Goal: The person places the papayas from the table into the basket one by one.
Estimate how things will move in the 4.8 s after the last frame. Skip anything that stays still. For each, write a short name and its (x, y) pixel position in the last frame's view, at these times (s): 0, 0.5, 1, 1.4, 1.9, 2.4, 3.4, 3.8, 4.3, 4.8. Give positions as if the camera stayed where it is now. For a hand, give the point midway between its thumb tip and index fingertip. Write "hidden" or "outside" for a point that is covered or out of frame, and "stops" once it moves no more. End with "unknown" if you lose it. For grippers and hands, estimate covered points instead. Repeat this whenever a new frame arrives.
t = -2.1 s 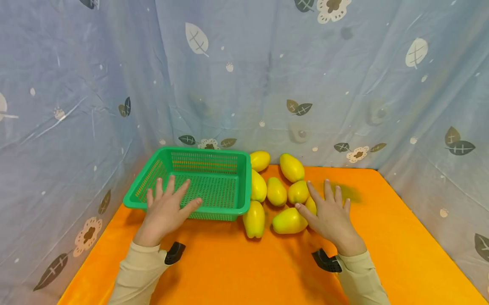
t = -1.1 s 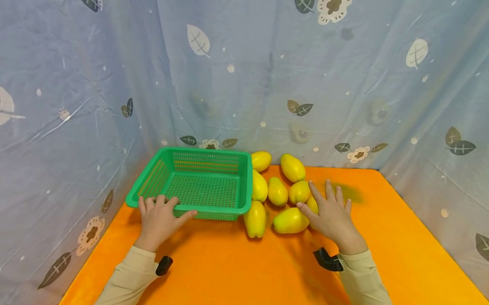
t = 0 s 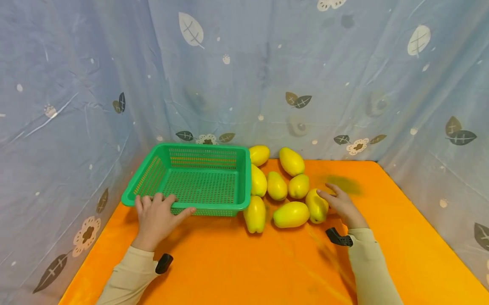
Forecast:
yellow papaya: (317, 206) (317, 205) (314, 174) (223, 173) (214, 193) (206, 198) stops
right hand: (324, 186) (321, 191) (316, 155) (228, 157) (215, 179) (218, 169) (320, 171) (310, 177) (305, 177) (315, 173)

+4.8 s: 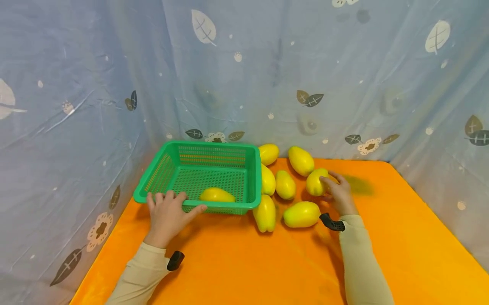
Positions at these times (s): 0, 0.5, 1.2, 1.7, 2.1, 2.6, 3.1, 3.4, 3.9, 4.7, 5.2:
yellow papaya: (318, 182) (242, 154) (216, 180) (207, 186) stops
yellow papaya: (285, 185) (285, 185) (285, 185) (285, 185) (285, 185) (285, 185) (285, 185) (285, 185) (285, 186) (252, 154) (232, 176)
right hand: (327, 172) (252, 145) (226, 174) (234, 162) (297, 149) (327, 174) (315, 180) (299, 177) (288, 179) (256, 147) (233, 169)

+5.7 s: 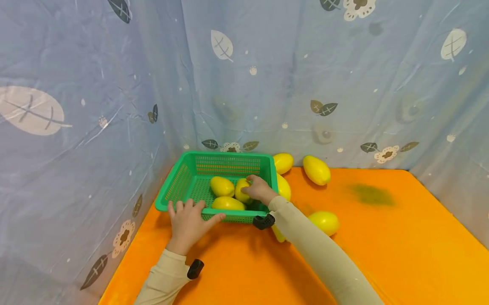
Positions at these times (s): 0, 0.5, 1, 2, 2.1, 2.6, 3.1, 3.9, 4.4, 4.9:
yellow papaya: (244, 190) (233, 195) stops
yellow papaya: (324, 223) (324, 223) (324, 223) (324, 223) (324, 223) (328, 237) (325, 225) (254, 162) (245, 182) (251, 183)
right hand: (245, 184) (254, 173) (331, 165) (332, 187) (326, 193) (314, 226) (319, 207) (257, 149) (253, 174) (270, 150)

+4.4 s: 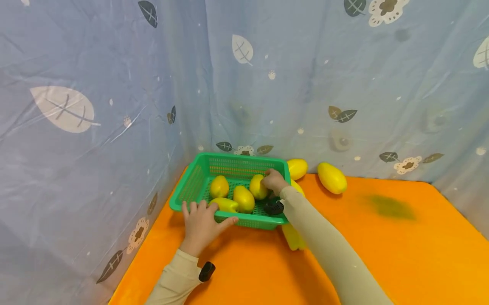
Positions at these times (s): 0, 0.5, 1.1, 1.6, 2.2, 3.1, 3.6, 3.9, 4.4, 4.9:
yellow papaya: (297, 188) (297, 188) (297, 188) (297, 188) (298, 195) (298, 193) (298, 195) (299, 195) (319, 163) (260, 189)
right hand: (266, 178) (285, 155) (350, 174) (338, 181) (304, 191) (300, 194) (300, 195) (302, 195) (326, 162) (263, 178)

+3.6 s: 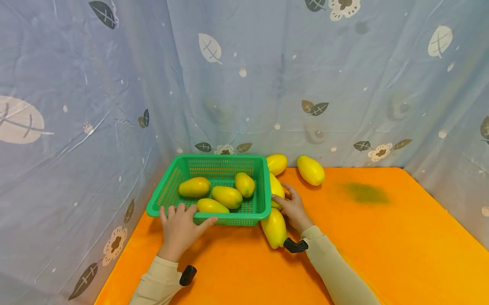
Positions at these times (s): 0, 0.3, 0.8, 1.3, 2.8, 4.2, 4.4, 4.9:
yellow papaya: (276, 190) (277, 190) (290, 156) (234, 187) (218, 196) stops
yellow papaya: (274, 228) (274, 228) (274, 228) (274, 228) (274, 228) (274, 227) (274, 227) (293, 201)
right hand: (279, 190) (281, 190) (300, 155) (240, 176) (323, 169) (273, 215) (274, 215) (297, 186)

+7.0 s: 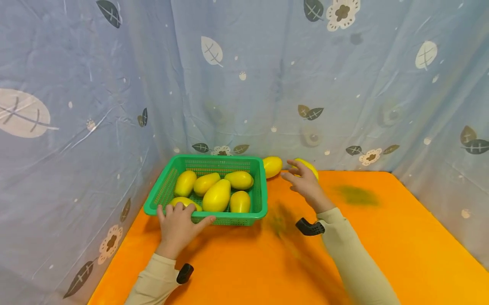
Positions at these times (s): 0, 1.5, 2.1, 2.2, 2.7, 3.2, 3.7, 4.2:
yellow papaya: (308, 169) (305, 173) (303, 173) (303, 173) (290, 155) (234, 168) (230, 177) (231, 177)
right hand: (286, 167) (318, 165) (312, 166) (312, 166) (295, 148) (240, 157) (235, 166) (288, 159)

